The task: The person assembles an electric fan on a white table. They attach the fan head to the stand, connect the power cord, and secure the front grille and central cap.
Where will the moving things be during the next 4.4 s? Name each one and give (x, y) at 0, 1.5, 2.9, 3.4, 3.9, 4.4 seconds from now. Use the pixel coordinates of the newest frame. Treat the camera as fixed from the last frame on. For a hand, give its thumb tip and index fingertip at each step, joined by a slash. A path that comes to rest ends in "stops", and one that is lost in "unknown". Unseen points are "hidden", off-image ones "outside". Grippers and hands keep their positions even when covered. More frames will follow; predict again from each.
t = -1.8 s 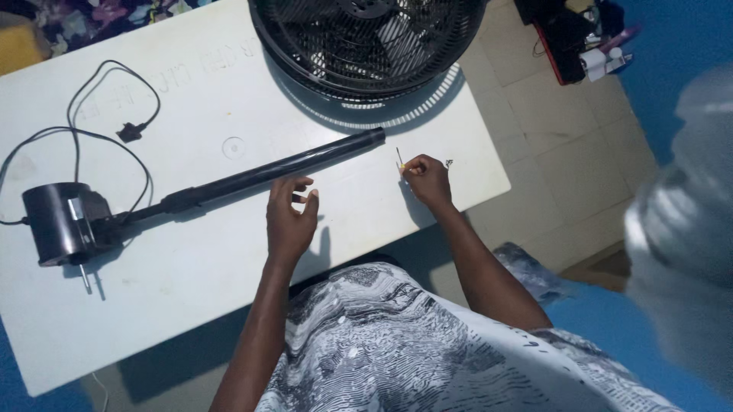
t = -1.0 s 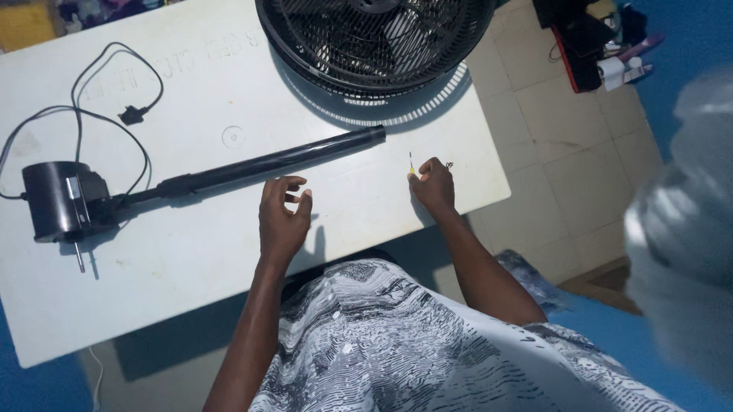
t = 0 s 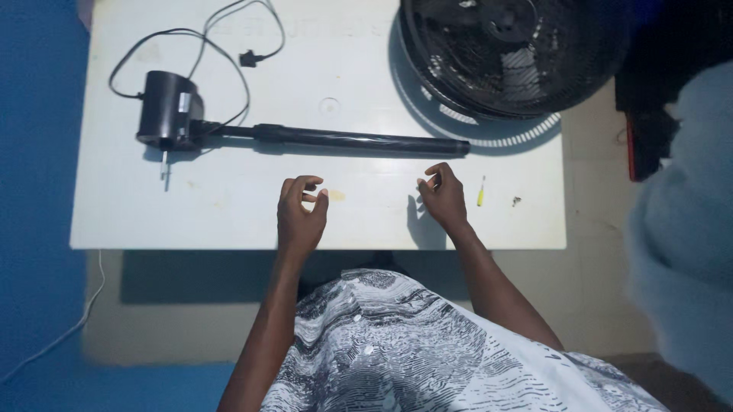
black fan motor on its pole: (270, 134) (283, 124) (263, 121) (262, 116) stops
left hand: (326, 193)/(322, 182) (236, 160)/(231, 152) (258, 133)/(249, 133) (262, 130)/(260, 135) (267, 131)/(266, 135) (267, 127)/(272, 140)
right hand: (419, 182)/(428, 174) (310, 155)/(311, 123) (289, 149)/(296, 129) (291, 146)/(295, 133) (300, 144)/(298, 126) (294, 142)/(294, 127)

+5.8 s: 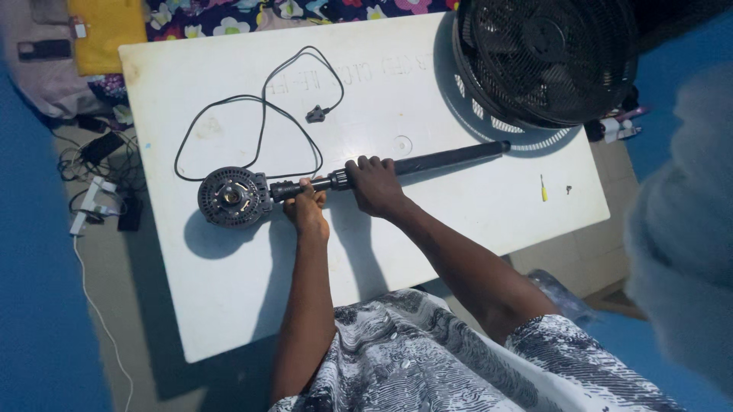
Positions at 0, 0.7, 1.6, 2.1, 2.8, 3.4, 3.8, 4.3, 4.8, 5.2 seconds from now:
black fan motor on its pole: (346, 177) (361, 176) (405, 176) stops
left hand: (305, 176)/(311, 181) (309, 176)/(308, 181) (303, 195)/(290, 201) (334, 229)/(305, 222) (373, 240)/(364, 226) (400, 218)/(399, 208) (414, 206)/(412, 194) (441, 191)/(438, 180) (431, 178)/(427, 167) (411, 189)/(407, 178)
right hand: (359, 187)/(354, 172) (371, 194)/(370, 158) (395, 200)/(410, 159) (440, 225)/(463, 187) (462, 229)/(481, 197) (485, 226)/(509, 202) (511, 220)/(535, 198) (545, 177)/(565, 158) (540, 168)/(557, 151) (555, 140)/(553, 140)

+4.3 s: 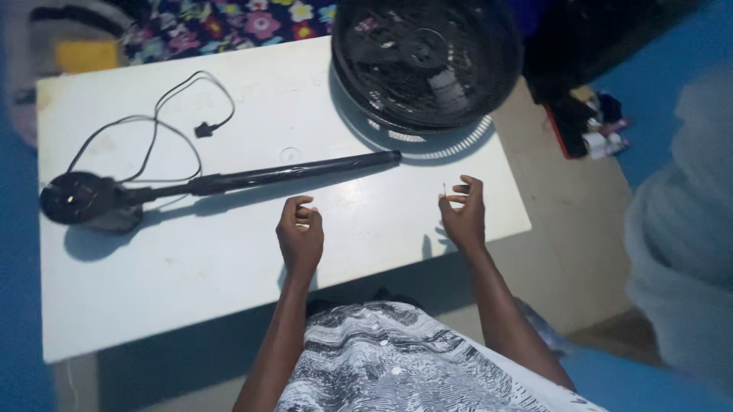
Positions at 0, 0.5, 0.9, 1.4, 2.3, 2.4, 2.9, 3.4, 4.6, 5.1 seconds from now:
round black wire fan grille: (426, 48) (426, 48) (426, 48) (434, 63) (426, 64) (423, 62) (416, 18) (373, 32) (413, 59) (383, 45)
left hand: (314, 211)/(312, 201) (301, 199)/(297, 189) (283, 211)/(278, 200) (294, 222)/(290, 213) (298, 233)/(294, 223) (298, 234)/(292, 225) (282, 253)/(274, 244) (251, 273)/(244, 265) (283, 207)/(282, 201) (252, 195)/(250, 190)
right hand: (442, 197)/(463, 178) (443, 189)/(460, 171) (459, 161)/(467, 161) (459, 143)/(455, 155) (461, 140)/(457, 142) (458, 141)/(457, 142) (464, 128)/(457, 118) (438, 136)/(426, 129) (450, 138)/(445, 138) (423, 137)/(416, 133)

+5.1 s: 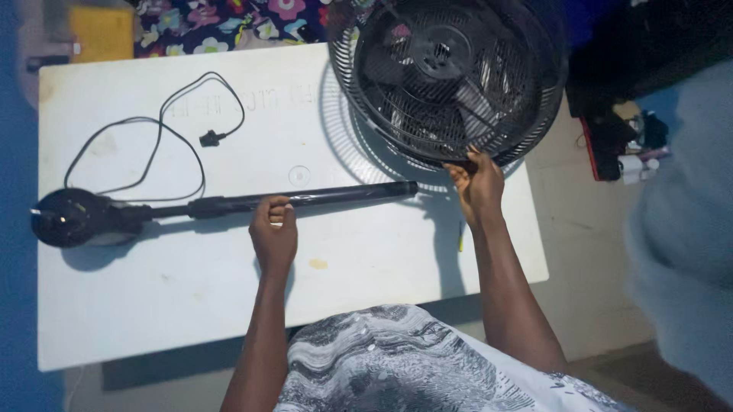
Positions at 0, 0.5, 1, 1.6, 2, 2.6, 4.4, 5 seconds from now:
black power cord with plug: (160, 124) (160, 124) (160, 124) (160, 124) (160, 124) (160, 124) (159, 106) (191, 131)
round black wire fan grille: (442, 54) (264, 29) (402, 22) (442, 56) (409, 69) stops
left hand: (288, 209)/(286, 203) (232, 214)/(230, 207) (226, 200)/(227, 194) (278, 178)/(277, 173) (239, 187)/(239, 181) (130, 223)/(130, 218) (168, 198)/(170, 194) (221, 201)/(220, 192)
right hand: (474, 156)/(465, 149) (365, 143)/(359, 135) (453, 140)/(446, 135) (460, 141)/(445, 148) (400, 144)/(399, 152) (287, 156)/(291, 162) (361, 7)/(362, 12) (474, 60)/(486, 59)

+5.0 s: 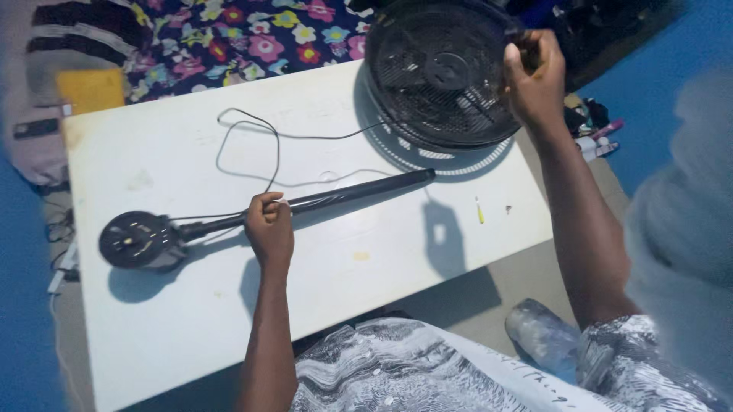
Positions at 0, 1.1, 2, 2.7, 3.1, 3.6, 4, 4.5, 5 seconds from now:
black power cord with plug: (277, 134) (339, 116) (324, 163) (321, 138) (305, 142) (356, 147) stops
left hand: (283, 207)/(281, 199) (324, 133)/(329, 131) (337, 182)/(335, 181) (399, 184)/(404, 180) (397, 194)/(396, 192) (381, 201)/(381, 200) (344, 217)/(345, 215) (332, 216)/(331, 213) (344, 199)/(345, 198)
right hand: (509, 46)/(518, 44) (547, 76)/(524, 91) (520, 173)/(518, 176) (441, 165)/(442, 159) (450, 159)/(445, 154) (437, 177)/(437, 169) (412, 178)/(421, 153) (407, 179)/(414, 156) (440, 190)/(451, 181)

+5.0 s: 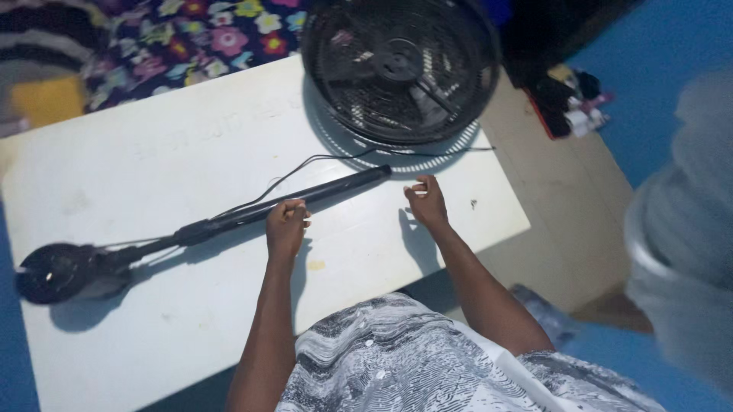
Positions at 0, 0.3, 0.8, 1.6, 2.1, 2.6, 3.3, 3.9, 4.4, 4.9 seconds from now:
round black wire fan grille: (399, 62) (399, 62) (505, 4) (469, 16) outside (278, 49) (218, 89) (223, 109) (225, 106) (191, 110)
left hand: (302, 206)/(304, 205) (366, 186)/(363, 183) (395, 159)/(391, 158) (399, 127)/(373, 130) (376, 122)/(353, 112) (287, 156)/(262, 148) (247, 175)/(221, 175) (238, 176)/(223, 183) (240, 162)/(222, 194) (223, 174)/(196, 184)
right hand: (405, 189)/(416, 178) (451, 154)/(456, 153) (480, 115)/(485, 130) (487, 112)/(486, 117) (469, 102)/(469, 97) (408, 124)/(404, 123) (339, 192)/(338, 162) (353, 195)/(354, 167) (350, 194)/(351, 167) (369, 170)/(373, 152)

